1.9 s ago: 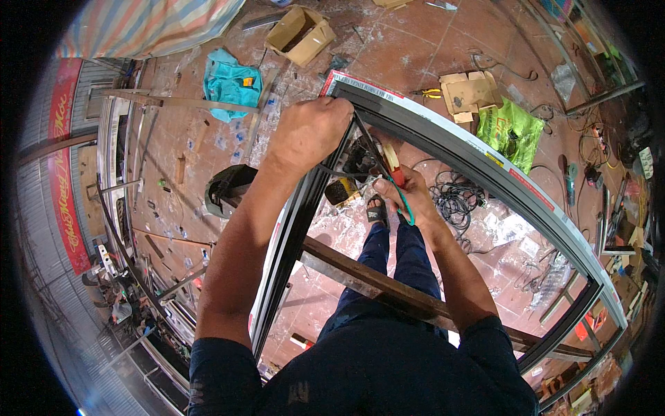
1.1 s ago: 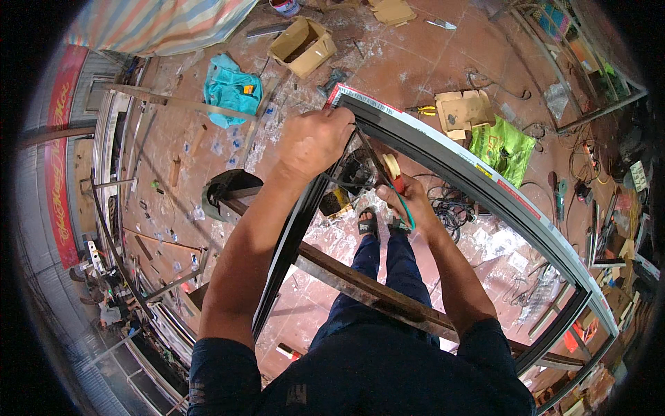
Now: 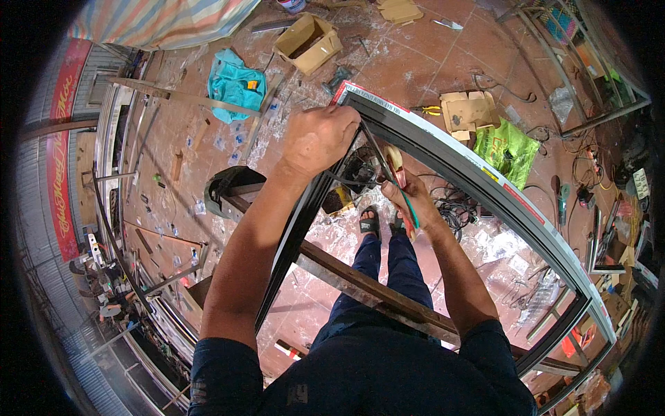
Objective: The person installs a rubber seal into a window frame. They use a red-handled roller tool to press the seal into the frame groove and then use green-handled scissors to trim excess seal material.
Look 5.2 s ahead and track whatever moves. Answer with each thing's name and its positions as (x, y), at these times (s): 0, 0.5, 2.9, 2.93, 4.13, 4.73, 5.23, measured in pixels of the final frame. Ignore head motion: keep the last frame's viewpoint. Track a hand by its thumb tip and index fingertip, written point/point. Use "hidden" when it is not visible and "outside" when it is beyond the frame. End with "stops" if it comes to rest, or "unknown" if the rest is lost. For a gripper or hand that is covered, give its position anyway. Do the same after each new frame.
green-handled scissors: (396, 181) (395, 182) (370, 192) (369, 196) (394, 175) (389, 172) (399, 172)
red-handled roller tool: (401, 184) (402, 185) (585, 307) stops
black rubber seal strip: (347, 182) (348, 183) (382, 206) (382, 207) (341, 185) (341, 187) (352, 191)
left hand: (352, 123)/(350, 121) (352, 124)/(349, 121) (369, 163)/(381, 172) (364, 162)/(377, 171) (348, 130)/(343, 126) stops
right hand: (380, 184)/(382, 181) (382, 189)/(385, 172) (375, 224)/(388, 188) (377, 225)/(389, 191) (390, 188)/(381, 181) (385, 183)/(377, 178) (393, 182)/(386, 178)

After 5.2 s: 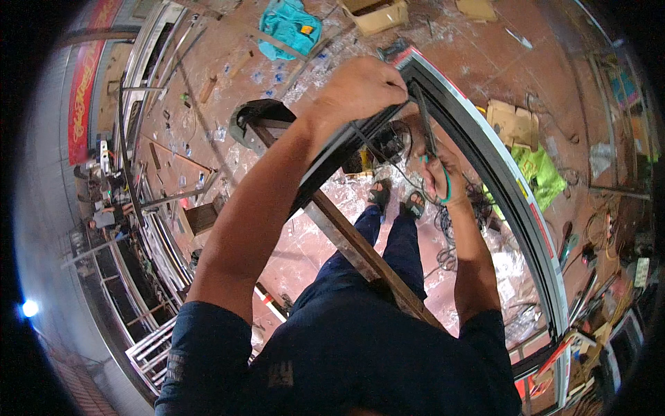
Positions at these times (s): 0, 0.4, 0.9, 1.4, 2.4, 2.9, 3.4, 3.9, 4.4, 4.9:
green-handled scissors: (433, 154) (434, 193) (567, 202) (560, 166) hidden hidden hidden (556, 202) (563, 171) (561, 168)
dark cap: (260, 121) (260, 121) (244, 121) (268, 118) (253, 24) (232, 30) (228, 24) stops
black rubber seal strip: (382, 156) (457, 196) (499, 199) (491, 195) hidden hidden (499, 214) (519, 185) (544, 141) (543, 139)
left hand: (401, 97)/(397, 90) (423, 160)/(423, 163) (264, 126)/(255, 118) (259, 114)/(255, 116) (224, 24)/(224, 26) (215, 15)/(222, 13) (220, 22)/(222, 23) (246, 69)/(253, 81) (430, 131)/(432, 134) (429, 99)/(434, 112)
right hand: (425, 161)/(418, 156) (410, 205)/(421, 188) (547, 186)/(546, 186) (553, 153)/(552, 154) (557, 125)/(549, 134) (558, 121)/(550, 130) (567, 171)/(558, 176) (569, 191)/(558, 190) (541, 163)/(550, 157) (542, 153)/(546, 157)

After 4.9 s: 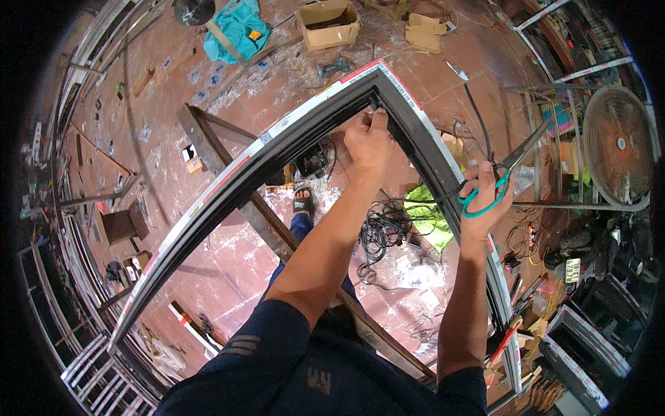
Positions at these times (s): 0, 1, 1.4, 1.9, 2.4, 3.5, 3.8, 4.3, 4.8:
left hand: (380, 111)/(383, 124) (394, 119)/(384, 128) (383, 109)/(391, 120) (383, 106)/(386, 116) (384, 106)/(387, 119) (408, 135)/(403, 142) (418, 155)/(413, 161) (391, 116)/(390, 127) (381, 103)/(386, 117)

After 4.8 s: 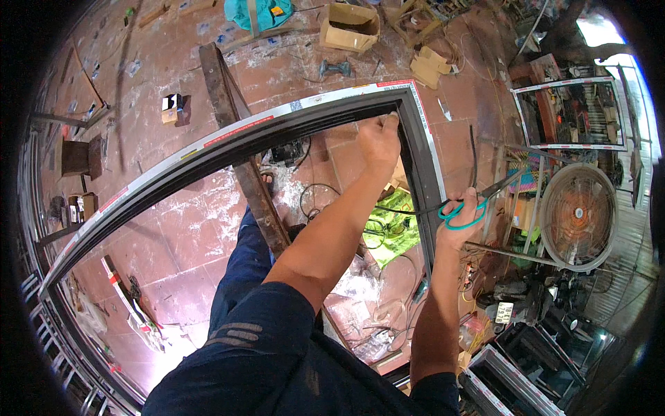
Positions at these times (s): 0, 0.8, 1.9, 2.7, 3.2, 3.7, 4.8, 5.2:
green-handled scissors: (479, 198) (477, 200) (477, 200) (477, 201) (478, 203) (477, 201) (475, 199) (405, 216)
black rubber seal strip: (475, 179) (472, 180) (472, 180) (473, 180) (474, 181) (473, 180) (467, 177) (394, 210)
left hand: (393, 116)/(390, 129) (401, 131)/(390, 137) (399, 134)/(389, 144) (402, 134)/(391, 144) (400, 125)/(394, 138) (395, 117)/(390, 123) (392, 110)/(390, 125) (400, 219)/(407, 203)
right hand: (473, 190)/(469, 194) (471, 189)/(469, 191) (472, 189)/(470, 193) (475, 189)/(463, 195) (475, 191)/(464, 195) (473, 192)/(465, 194) (471, 188)/(468, 193) (389, 214)/(397, 207)

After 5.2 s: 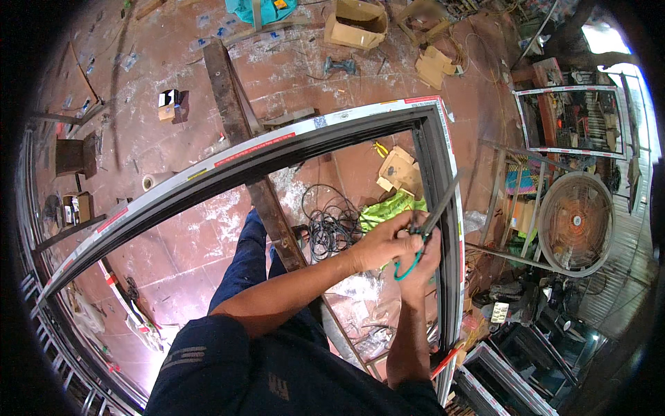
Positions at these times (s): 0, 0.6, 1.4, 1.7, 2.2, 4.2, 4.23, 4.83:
green-handled scissors: (424, 235) (373, 219) (376, 239) (369, 233) (367, 214) (364, 216) (362, 216) (364, 207)
black rubber seal strip: (414, 229) (369, 254) (337, 243) (364, 271) (339, 195) (338, 196) (337, 196) (336, 189)
left hand: (421, 241)/(424, 221) (359, 200)/(379, 216) (367, 220)/(379, 245) (360, 215)/(372, 236) (356, 197)/(375, 209) (351, 198)/(368, 212) (350, 197)/(367, 211) (349, 186)/(369, 204)
right hand: (408, 233)/(416, 225) (390, 242)/(393, 226) (386, 181)/(413, 148) (392, 173)/(418, 141) (421, 157)/(423, 155) (408, 183)/(416, 157) (409, 179)/(417, 156) (427, 159)/(428, 156)

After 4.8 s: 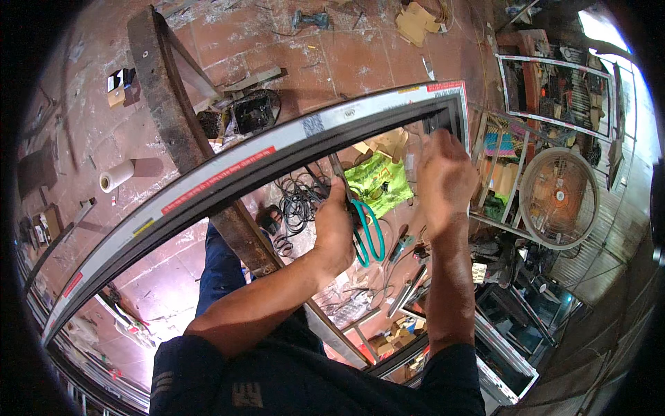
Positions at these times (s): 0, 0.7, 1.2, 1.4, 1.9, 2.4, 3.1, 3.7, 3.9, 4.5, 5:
right hand: (432, 147)/(434, 144) (423, 156)/(429, 125) (419, 156)/(435, 128) (413, 179)/(436, 151) (400, 165)/(426, 123) (393, 223)/(432, 197) (409, 223)/(429, 202) (430, 147)/(440, 133) (428, 142)/(439, 141) (423, 138)/(432, 136) (423, 138)/(429, 119)

